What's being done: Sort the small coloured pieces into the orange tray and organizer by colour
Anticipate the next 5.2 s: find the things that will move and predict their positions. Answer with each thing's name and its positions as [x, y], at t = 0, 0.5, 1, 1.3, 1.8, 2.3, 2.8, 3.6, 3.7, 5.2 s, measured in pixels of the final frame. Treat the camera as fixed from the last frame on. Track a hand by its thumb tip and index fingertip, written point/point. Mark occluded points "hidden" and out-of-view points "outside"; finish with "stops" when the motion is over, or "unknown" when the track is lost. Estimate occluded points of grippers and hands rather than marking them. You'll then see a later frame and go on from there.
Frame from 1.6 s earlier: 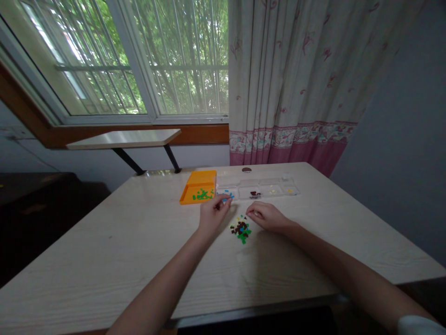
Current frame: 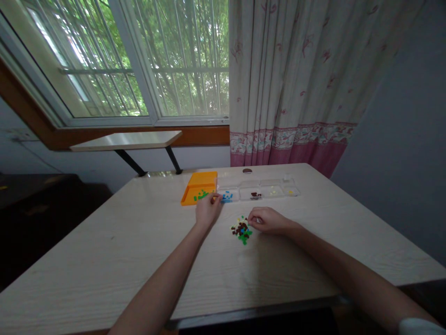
small green piece: [248, 221] [247, 211] [246, 210] [246, 211] [244, 208] [233, 199] [224, 193] hidden hidden hidden
small cream piece: hidden hidden hidden hidden hidden hidden hidden [245, 216] [245, 215] [266, 195]
left hand: [222, 197]/[221, 198] [245, 216]/[244, 214] [245, 213]/[244, 211] [244, 215]/[244, 212] [240, 209]/[241, 206] [232, 201]/[231, 197] [223, 197]/[223, 194] [241, 216]/[243, 216] [245, 218]/[246, 219] [234, 216]/[235, 218]
right hand: [252, 223]/[250, 224] [249, 209]/[249, 213] [247, 208]/[248, 212] [247, 210]/[248, 213] [247, 210]/[247, 213] [250, 223]/[247, 223] [251, 224]/[246, 224] [246, 217]/[247, 217] [246, 216]/[247, 217] [268, 196]/[265, 195]

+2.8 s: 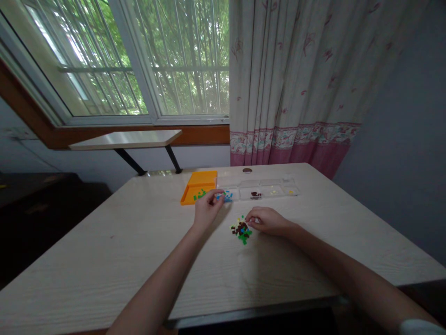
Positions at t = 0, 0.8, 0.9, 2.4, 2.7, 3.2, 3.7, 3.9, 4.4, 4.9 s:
small cream piece: hidden [246, 216] [246, 215] [266, 194] [264, 194] [276, 185] hidden hidden hidden hidden
left hand: [224, 196]/[223, 194] [241, 216]/[243, 216] [245, 218]/[246, 218] [234, 216]/[236, 217] [233, 216]/[235, 217] [235, 217]/[243, 215] [236, 216]/[242, 214] [237, 218]/[242, 215] [242, 213]/[242, 214] [244, 215]/[244, 216]
right hand: [251, 224]/[247, 223] [247, 217]/[247, 216] [246, 216]/[247, 216] [269, 196]/[266, 194] [268, 197]/[264, 195] [280, 186]/[278, 185] [264, 198]/[260, 197] [253, 210]/[250, 210] [249, 215]/[246, 213] [247, 218]/[246, 215]

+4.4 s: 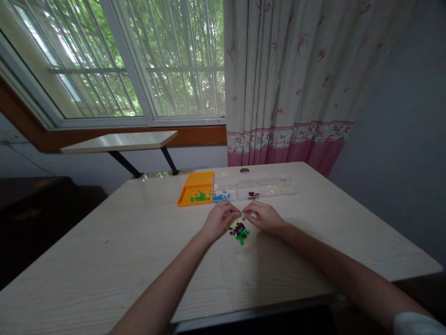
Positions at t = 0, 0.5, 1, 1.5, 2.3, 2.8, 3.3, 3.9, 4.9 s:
small green piece: [241, 213] [242, 214] [242, 212] [229, 201] [202, 188] hidden hidden hidden hidden
small dark brown piece: hidden hidden hidden [244, 220] [244, 222] [243, 218] [243, 214] [242, 210] [254, 197]
left hand: [239, 214]/[239, 214] [242, 215]/[241, 216] [239, 213]/[239, 212] [227, 204]/[227, 203] [202, 189]/[201, 189] [205, 195]/[206, 193] [243, 217]/[241, 216] [240, 213]/[240, 213] [228, 215]/[232, 216]
right hand: [246, 216]/[244, 214] [244, 219]/[243, 215] [246, 216]/[243, 213] [247, 221]/[244, 219] [247, 222]/[245, 222] [246, 218]/[245, 218] [245, 212]/[245, 214] [245, 213]/[243, 211] [258, 201]/[256, 197]

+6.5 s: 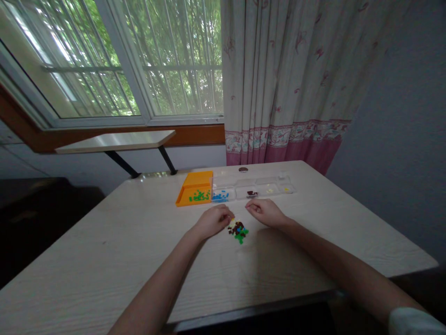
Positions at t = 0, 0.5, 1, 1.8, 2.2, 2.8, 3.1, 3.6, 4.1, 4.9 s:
small yellow piece: hidden hidden [239, 216] [240, 215] [257, 196] [262, 189] [288, 179] hidden hidden hidden
left hand: [228, 219]/[234, 220] [230, 220]/[233, 220] [236, 215]/[238, 215] [240, 217]/[241, 216] [226, 216]/[229, 217] [224, 216]/[227, 218] [224, 219]/[229, 221] [226, 221]/[229, 223] [230, 215]/[229, 217] [241, 216]/[238, 214]
right hand: [250, 209]/[247, 209] [247, 213]/[245, 214] [244, 218]/[241, 218] [245, 218]/[242, 217] [258, 198]/[256, 196] [266, 191]/[263, 190] [289, 180]/[288, 179] [278, 186]/[276, 185] [251, 208]/[247, 207] [241, 215]/[241, 214]

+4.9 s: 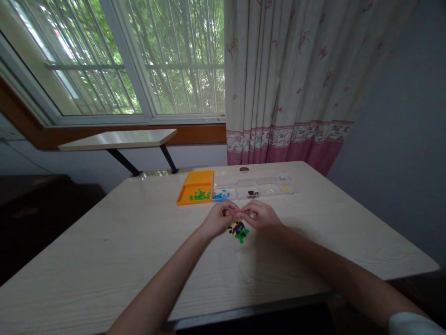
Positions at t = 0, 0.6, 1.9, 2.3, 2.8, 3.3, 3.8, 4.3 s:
small cream piece: [240, 211] [240, 213] [259, 194] [268, 185] hidden hidden hidden hidden
small cream piece: hidden hidden hidden hidden hidden [238, 215] [239, 215] [258, 193]
left hand: [242, 216]/[238, 214] [242, 217]/[238, 214] [226, 230]/[226, 229] [224, 225]/[227, 228] [226, 222]/[228, 226] [238, 215]/[237, 219] [238, 214]/[238, 220] [232, 219]/[238, 221]
right hand: [241, 215]/[241, 214] [242, 216]/[242, 215] [263, 197]/[260, 195] [270, 187]/[269, 187] [268, 192]/[265, 191] [242, 219]/[240, 216] [243, 218]/[241, 217] [262, 196]/[260, 195]

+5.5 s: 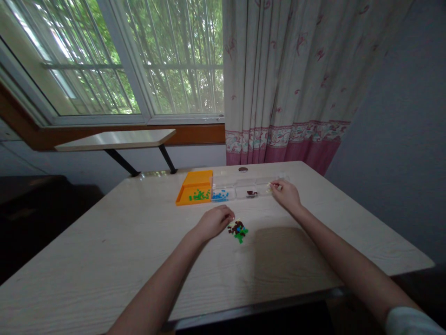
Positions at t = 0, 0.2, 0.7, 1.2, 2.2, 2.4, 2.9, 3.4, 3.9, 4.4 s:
small cream piece: hidden [236, 215] [239, 212] [240, 213] [256, 194] [257, 194] [262, 187] [270, 186] hidden hidden
left hand: [232, 218]/[233, 220] [233, 214]/[234, 218] [239, 213]/[239, 217] [240, 212]/[239, 218] [230, 217]/[237, 216] [228, 216]/[233, 214] [228, 216]/[229, 216] [227, 216]/[230, 215] [233, 215]/[234, 217] [238, 215]/[238, 218]
right hand: [273, 185]/[271, 184] [269, 189]/[265, 188] [243, 217]/[238, 213] [243, 216]/[241, 214] [260, 197]/[257, 196] [261, 197]/[258, 196] [266, 191]/[264, 189] [273, 188]/[270, 187] [247, 214]/[244, 213] [245, 217]/[243, 216]

